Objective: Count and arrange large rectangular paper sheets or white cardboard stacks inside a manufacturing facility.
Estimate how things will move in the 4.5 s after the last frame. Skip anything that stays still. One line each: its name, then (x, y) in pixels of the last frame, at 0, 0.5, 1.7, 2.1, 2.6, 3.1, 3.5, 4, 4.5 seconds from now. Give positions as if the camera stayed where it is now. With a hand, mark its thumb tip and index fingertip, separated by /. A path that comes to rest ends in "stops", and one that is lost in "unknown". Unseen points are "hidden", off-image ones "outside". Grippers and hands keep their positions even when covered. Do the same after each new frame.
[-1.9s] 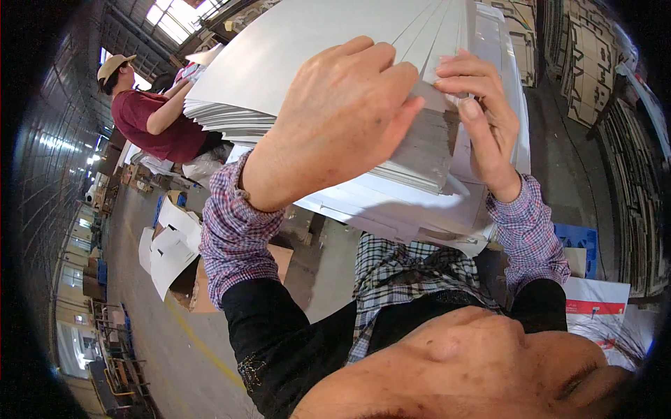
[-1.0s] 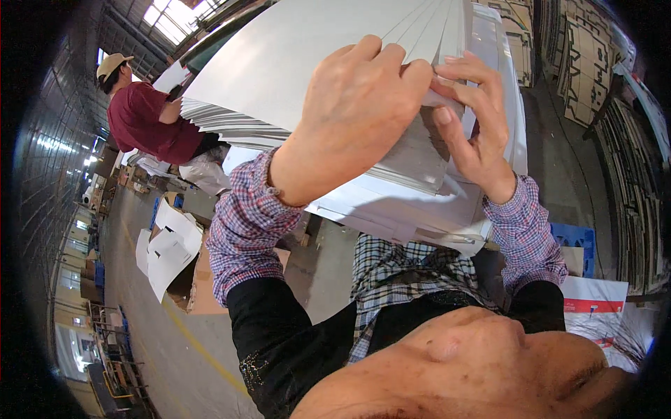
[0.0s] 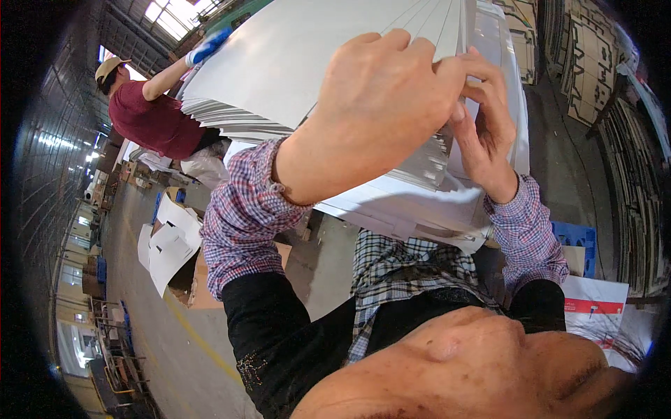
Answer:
stack of white cardboard sheets: (315, 37) (328, 25) (319, 31) (308, 24) (330, 30) (325, 31) stops
left hand: (430, 75)/(427, 75) (430, 78)/(448, 65) (417, 99)/(421, 82) (412, 63)/(418, 56) (390, 94)/(401, 87) (419, 104)/(424, 90) (429, 84)/(438, 77) (407, 87)/(414, 83) (418, 91)/(420, 84)
right hand: (442, 112)/(440, 81) (432, 108)/(437, 83) (449, 103)/(460, 66) (445, 103)/(457, 70) (435, 107)/(433, 81) (448, 105)/(448, 76) (440, 107)/(442, 84) (452, 98)/(441, 83) (457, 96)/(463, 68)

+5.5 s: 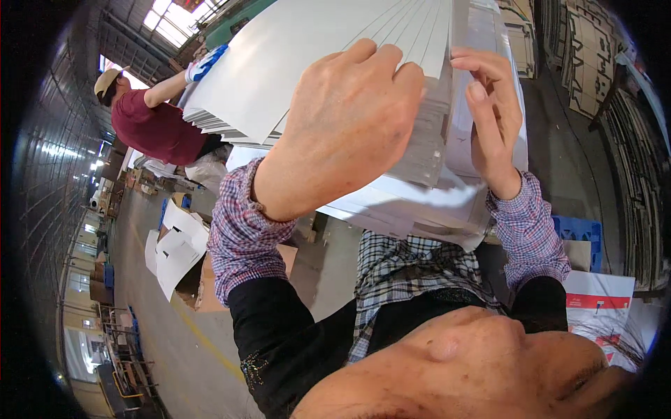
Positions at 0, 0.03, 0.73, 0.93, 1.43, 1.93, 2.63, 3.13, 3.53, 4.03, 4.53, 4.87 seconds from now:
stack of white cardboard sheets: (312, 37) (313, 36) (314, 35) (313, 37) (312, 35) (313, 39) (314, 32) (317, 32) (318, 32) (310, 32) (300, 30) (319, 34)
left hand: (409, 96)/(401, 91) (408, 93)/(400, 89) (408, 81)/(423, 69) (400, 86)/(403, 78) (416, 101)/(419, 80) (425, 98)/(426, 79) (424, 94)/(432, 76) (429, 83)/(432, 65) (408, 77)/(413, 73) (415, 96)/(415, 79) (407, 72)/(407, 67) (418, 82)/(435, 71)
right hand: (467, 87)/(457, 65) (467, 87)/(458, 63) (427, 104)/(430, 80) (448, 99)/(439, 79) (446, 103)/(440, 72) (449, 103)/(463, 57) (443, 101)/(462, 59) (426, 107)/(431, 77) (428, 105)/(427, 79) (444, 102)/(441, 72) (443, 103)/(447, 69) (434, 108)/(435, 80)

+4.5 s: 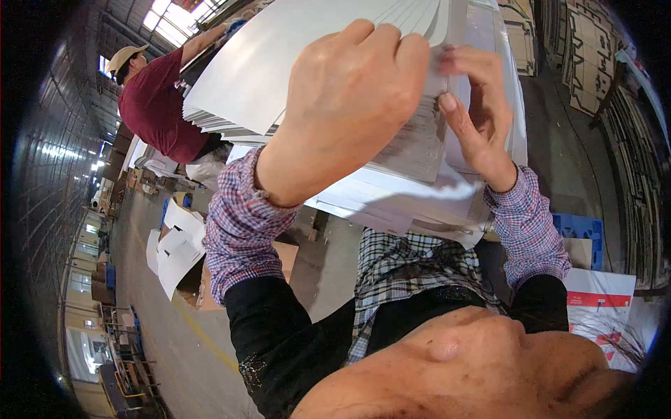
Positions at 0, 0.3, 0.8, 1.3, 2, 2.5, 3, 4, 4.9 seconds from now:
stack of white cardboard sheets: (296, 29) (315, 33) (319, 76) stops
left hand: (401, 69)/(401, 64) (412, 79)/(429, 67) (487, 244)/(493, 238) (495, 387)/(547, 341) (491, 322)/(528, 285) (502, 300)/(526, 284) (513, 313)/(526, 309) (449, 215)/(466, 231) (485, 312)/(481, 300)
right hand: (438, 99)/(442, 66) (429, 105)/(430, 76) (496, 66)/(474, 49) (500, 79)/(497, 53) (509, 69)/(511, 58) unknown

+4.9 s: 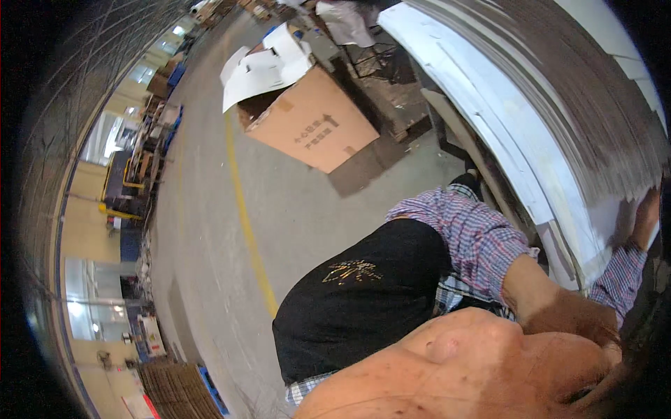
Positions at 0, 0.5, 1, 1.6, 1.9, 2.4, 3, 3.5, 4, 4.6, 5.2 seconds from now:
left hand: (564, 367)/(562, 350) (559, 351)/(560, 336) (551, 384)/(557, 367) (597, 309)/(610, 277) unknown

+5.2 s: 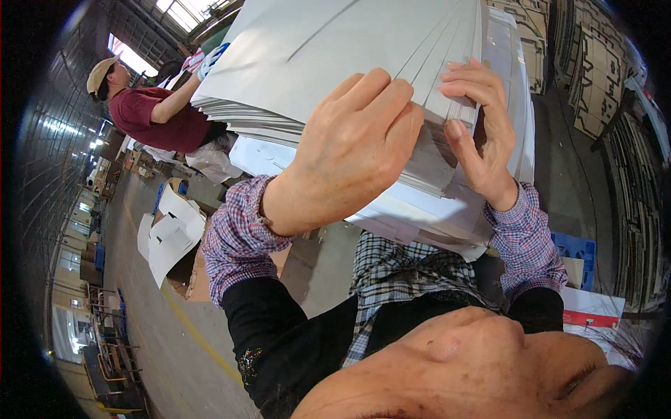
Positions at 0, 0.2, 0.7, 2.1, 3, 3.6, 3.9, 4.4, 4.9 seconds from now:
stack of white cardboard sheets: (335, 50) (331, 51) (327, 46) (319, 36) (338, 37) (324, 35) (334, 40) stops
left hand: (400, 126)/(410, 112) (404, 124)/(410, 113) (426, 119)/(435, 104) (411, 101)/(417, 94) (415, 112)/(423, 105) (409, 97)/(410, 95) (437, 99)/(444, 92) (416, 110)/(421, 104) (415, 116)/(419, 109)
right hand: (444, 123)/(444, 88) (443, 121)/(447, 83) (444, 121)/(456, 79) (445, 119)/(455, 81) (435, 123)/(439, 97) (451, 115)/(460, 81) (437, 127)/(441, 99) (442, 127)/(444, 99) (444, 125)/(448, 90)

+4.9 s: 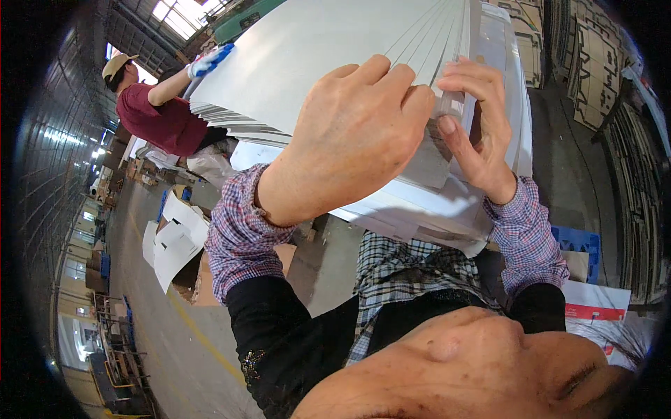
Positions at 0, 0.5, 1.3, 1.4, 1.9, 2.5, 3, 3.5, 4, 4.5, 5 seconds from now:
left hand: (406, 114)/(410, 106) (431, 100)/(442, 84) (408, 117)/(411, 106) (403, 105)/(405, 100) (427, 98)/(443, 84) (415, 118)/(406, 106) (402, 78)/(407, 75) (422, 95)/(442, 80) (408, 113)/(413, 101) (420, 86)/(428, 78) (405, 104)/(415, 93)
right hand: (437, 121)/(438, 85) (428, 123)/(433, 96) (441, 118)/(440, 89) (442, 116)/(445, 83) (430, 121)/(436, 97) (461, 105)/(449, 85) (450, 111)/(450, 82) (426, 121)/(433, 94) (463, 108)/(455, 83) (429, 120)/(435, 91) (432, 118)/(435, 93)

